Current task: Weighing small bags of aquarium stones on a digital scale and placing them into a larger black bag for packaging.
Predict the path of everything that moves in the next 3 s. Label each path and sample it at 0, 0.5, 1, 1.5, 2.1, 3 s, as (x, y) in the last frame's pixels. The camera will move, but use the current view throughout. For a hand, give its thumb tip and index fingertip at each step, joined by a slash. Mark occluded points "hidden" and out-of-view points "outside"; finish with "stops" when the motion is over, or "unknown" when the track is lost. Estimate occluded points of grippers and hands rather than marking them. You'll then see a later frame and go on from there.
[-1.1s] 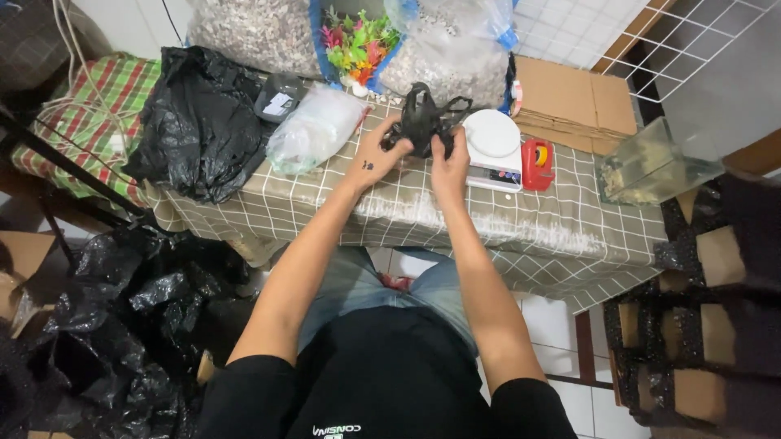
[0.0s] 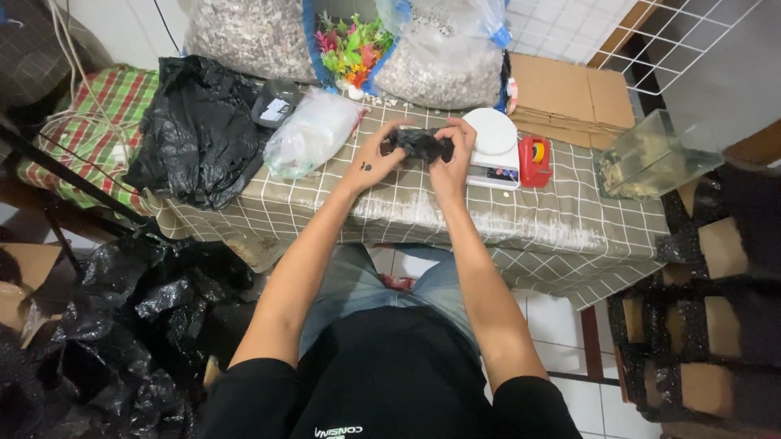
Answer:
left hand: (408, 153)/(415, 121) (398, 151)/(403, 131) (404, 159)/(413, 128) (395, 154)/(413, 134) (407, 149)/(403, 143) (451, 123)/(443, 120)
right hand: (425, 140)/(436, 139) (416, 152)/(428, 146) (427, 154)/(435, 146) (418, 161)/(427, 143) (418, 160)/(413, 141) (546, 120)/(553, 106)

